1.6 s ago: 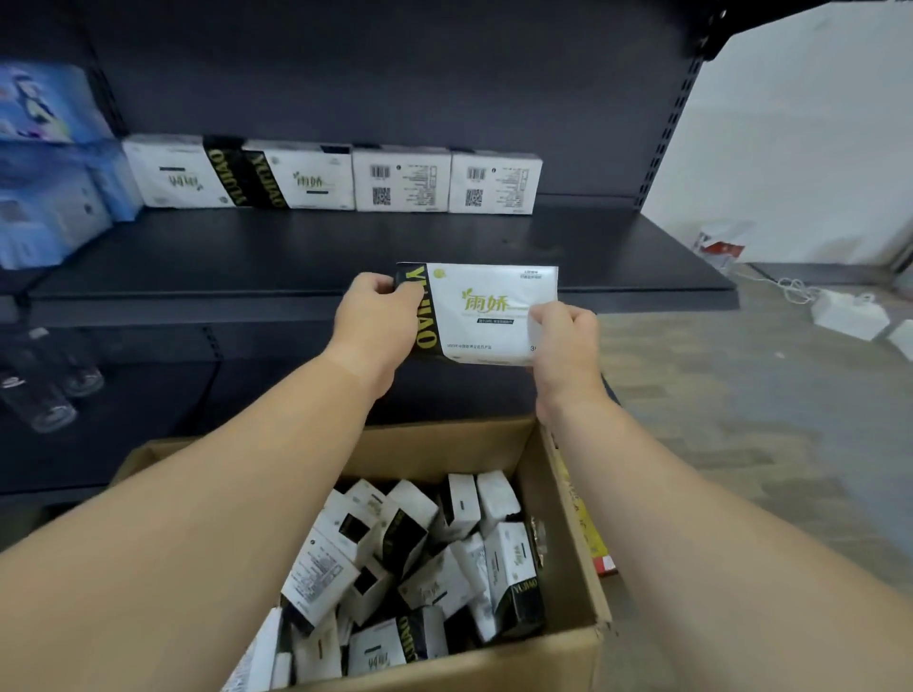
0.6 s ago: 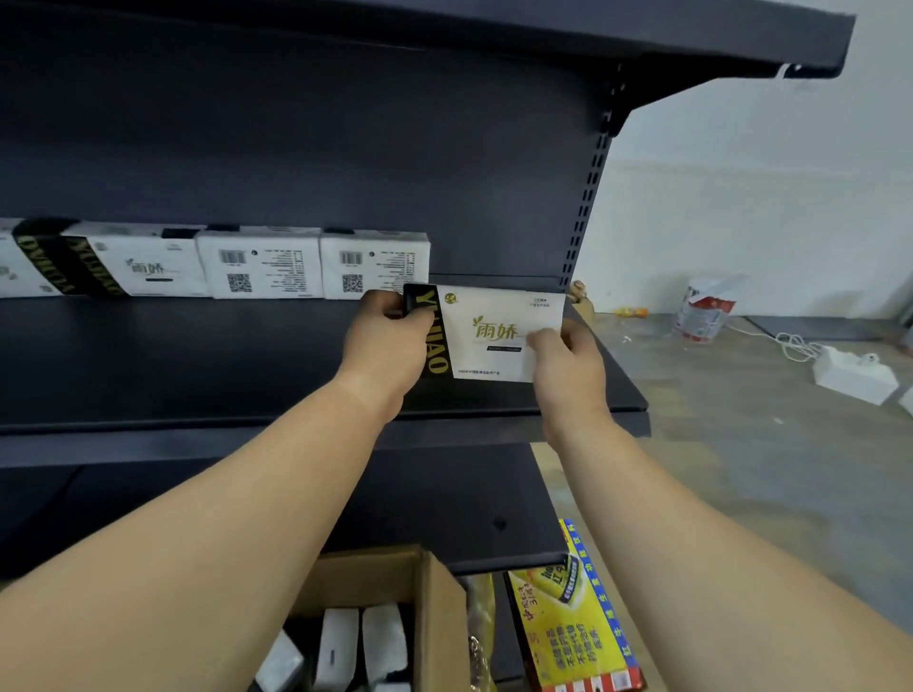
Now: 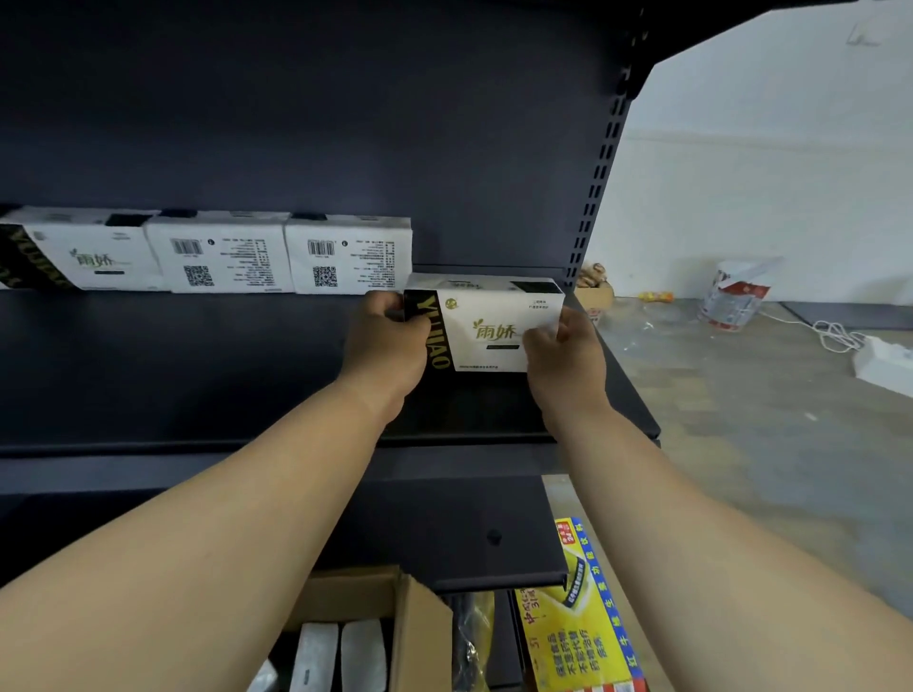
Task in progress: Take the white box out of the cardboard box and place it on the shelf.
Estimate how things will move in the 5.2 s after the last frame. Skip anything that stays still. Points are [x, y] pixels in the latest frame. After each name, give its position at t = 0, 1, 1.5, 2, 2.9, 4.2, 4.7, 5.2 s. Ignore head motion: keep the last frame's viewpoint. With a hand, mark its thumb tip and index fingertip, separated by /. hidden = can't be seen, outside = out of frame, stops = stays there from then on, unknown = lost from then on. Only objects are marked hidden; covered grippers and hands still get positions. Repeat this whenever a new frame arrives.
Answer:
white tissue pack with black and gold band: [484, 327] [475, 273] [471, 260] stops
left hand: [420, 310]/[415, 298] [422, 266]/[425, 263] [422, 259]/[423, 256] [435, 260]/[437, 257] [339, 240]/[341, 253] outside outside outside/[7, 665]
right hand: [541, 334]/[539, 312] [516, 279]/[526, 269] [496, 273]/[506, 261] [492, 265]/[504, 264] [434, 239]/[461, 259] outside outside/[74, 607] [77, 649]/[127, 663]

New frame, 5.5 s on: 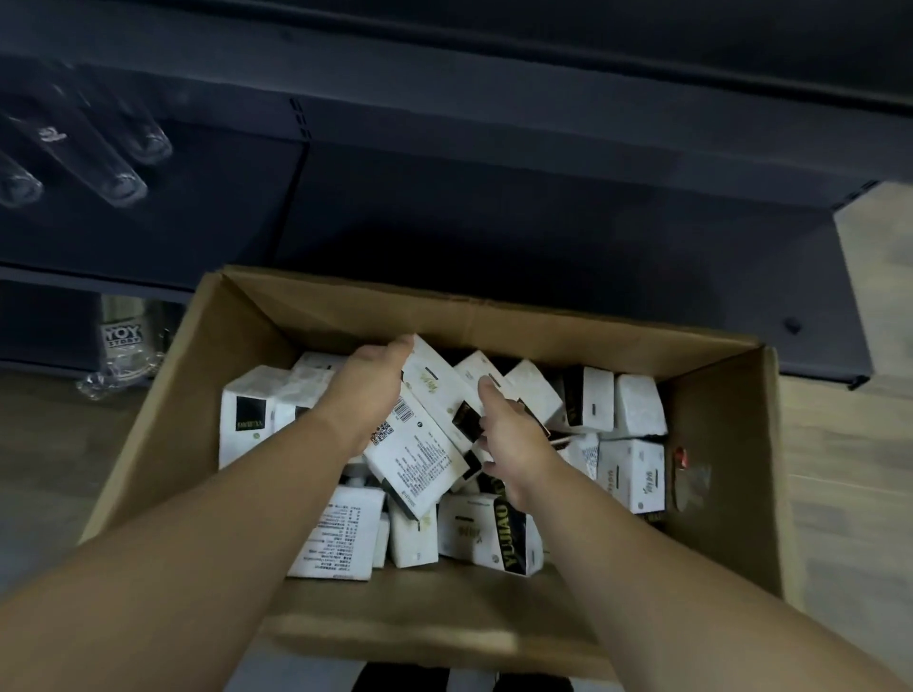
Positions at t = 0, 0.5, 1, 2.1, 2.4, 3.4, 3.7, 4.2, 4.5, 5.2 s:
white tissue pack with black and gold band: [414, 454] [410, 452] [404, 453] [607, 347] [818, 361] outside outside outside outside outside
left hand: [408, 331]/[409, 358] [401, 352]/[398, 366] [383, 382]/[379, 404] [570, 249]/[562, 310] [847, 226]/[772, 313] unknown
right hand: [480, 376]/[482, 399] [460, 430]/[468, 452] [449, 455]/[442, 470] [739, 351]/[765, 299] outside unknown

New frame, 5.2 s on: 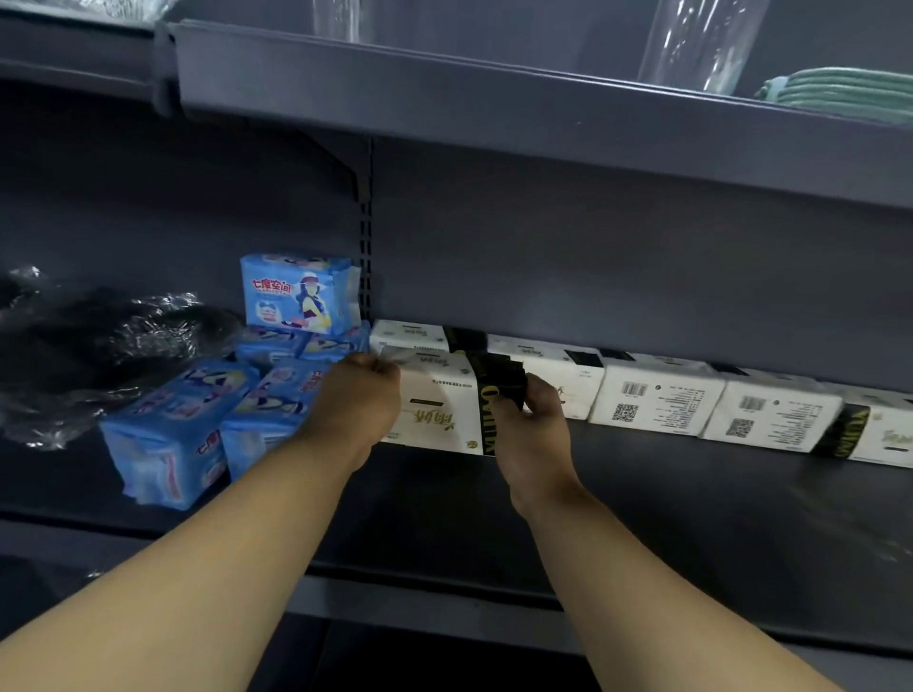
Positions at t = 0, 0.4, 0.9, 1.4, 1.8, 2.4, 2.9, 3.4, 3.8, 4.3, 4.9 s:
white tissue pack with black and gold band: [448, 402] [435, 394] [426, 388] [427, 386] [413, 383] stops
left hand: [389, 357]/[397, 374] [379, 362]/[380, 364] [393, 364]/[387, 372] [407, 327]/[392, 351] [435, 348]/[418, 370] [708, 515]/[630, 501] outside outside outside outside outside
right hand: [498, 396]/[505, 372] [476, 395]/[487, 370] [466, 392]/[476, 364] [478, 366]/[477, 368] [538, 365]/[528, 375] [850, 539]/[755, 527] outside outside outside outside outside

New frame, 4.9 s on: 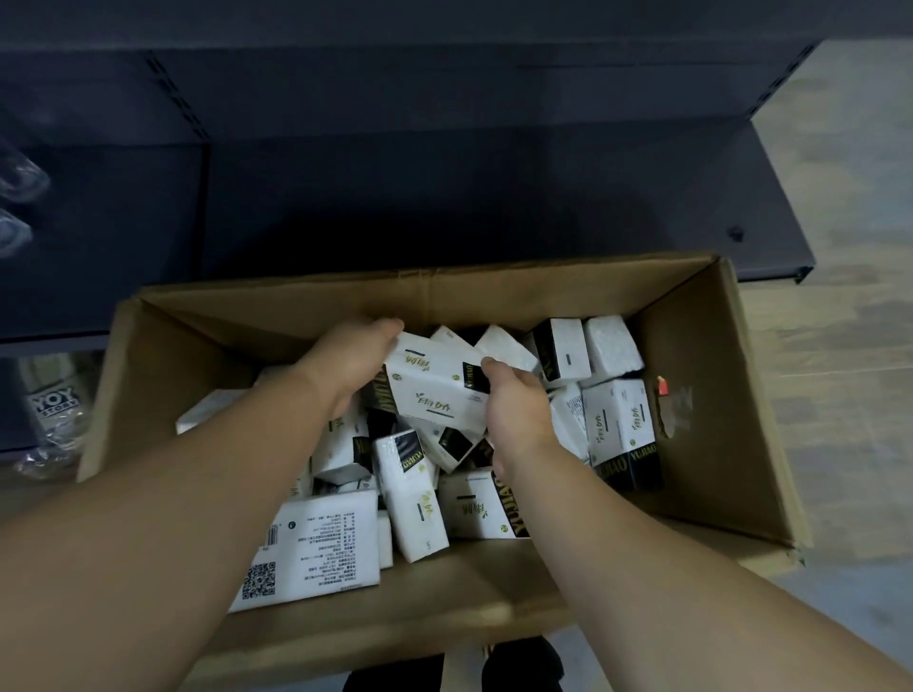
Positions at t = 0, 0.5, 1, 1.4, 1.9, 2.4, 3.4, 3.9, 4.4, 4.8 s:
white tissue pack with black and gold band: [435, 382] [492, 324] [722, 138] hidden outside outside outside outside outside outside
left hand: [403, 320]/[406, 341] [432, 260]/[448, 290] unknown
right hand: [485, 368]/[485, 374] [570, 288]/[577, 270] outside unknown

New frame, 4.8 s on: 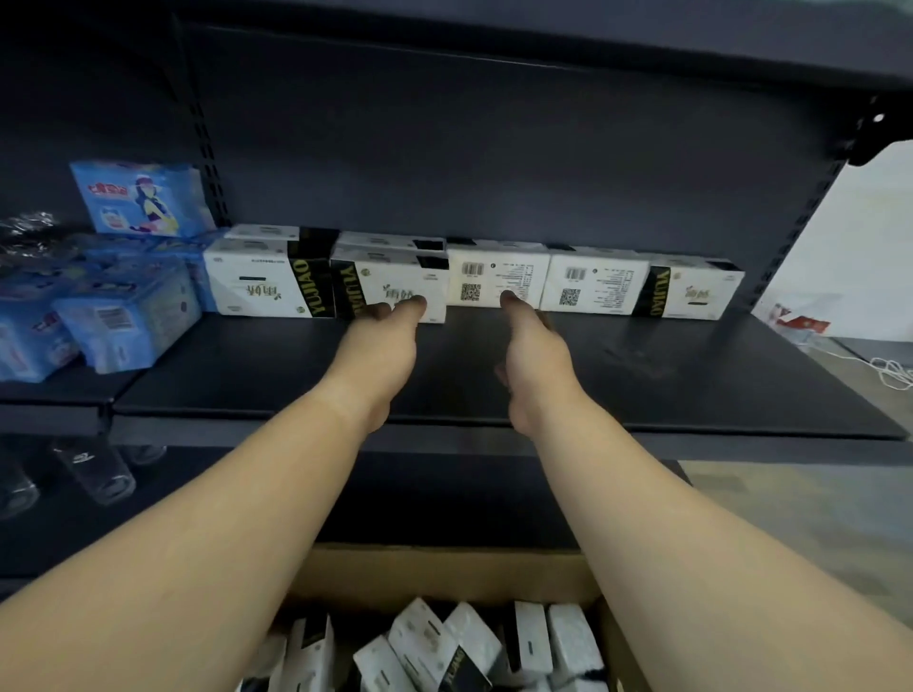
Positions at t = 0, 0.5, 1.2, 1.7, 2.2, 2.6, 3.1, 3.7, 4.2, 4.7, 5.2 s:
white tissue pack with black and gold band: outside outside outside outside outside outside outside [449, 628] [584, 567] [605, 485] [570, 339]
left hand: [418, 292]/[409, 304] [515, 408]/[480, 396] [348, 512]/[344, 519] [259, 617]/[268, 634] outside outside [265, 681]/outside [398, 589]/[413, 630] [521, 501]/[528, 551] [536, 420]/[540, 472] [496, 264]/[487, 328]
right hand: [504, 296]/[506, 300] [575, 408]/[558, 407] [424, 514]/[416, 513] [333, 600]/[340, 612] outside outside [353, 688]/outside [502, 604]/[495, 611] [651, 535]/[625, 547] [692, 461]/[658, 478] [679, 299]/[638, 342]

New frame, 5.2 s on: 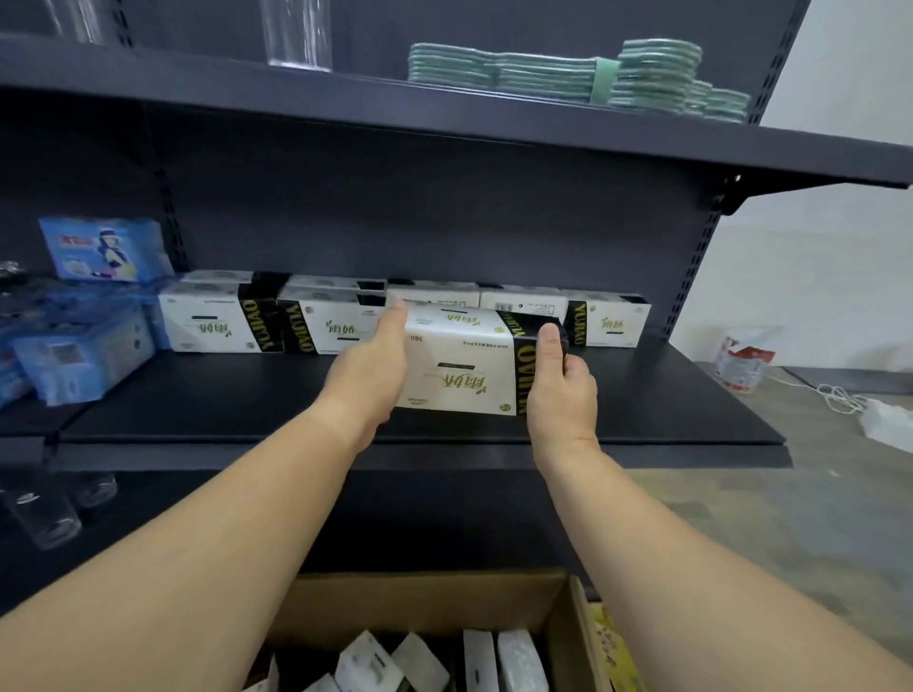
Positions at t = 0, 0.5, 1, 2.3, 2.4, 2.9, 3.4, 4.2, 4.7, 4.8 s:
white tissue pack with black and gold band: [472, 361] [471, 339] [448, 341] [434, 323] [435, 321] [434, 325] [434, 325] hidden hidden hidden
left hand: [397, 299]/[404, 354] [408, 289]/[422, 336] [401, 299]/[404, 331] [390, 292]/[399, 323] [394, 289]/[399, 325] [386, 324]/[390, 353] [265, 499]/[288, 522] [206, 630]/[215, 659] [144, 682]/outside [151, 684]/outside
right hand: [550, 325]/[532, 363] [526, 299]/[512, 327] [490, 309]/[489, 327] [472, 291]/[486, 309] [475, 289]/[482, 311] [482, 324]/[477, 329] [390, 496]/[384, 514] [293, 617]/[293, 640] [194, 664]/[190, 691] [189, 662]/[185, 690]

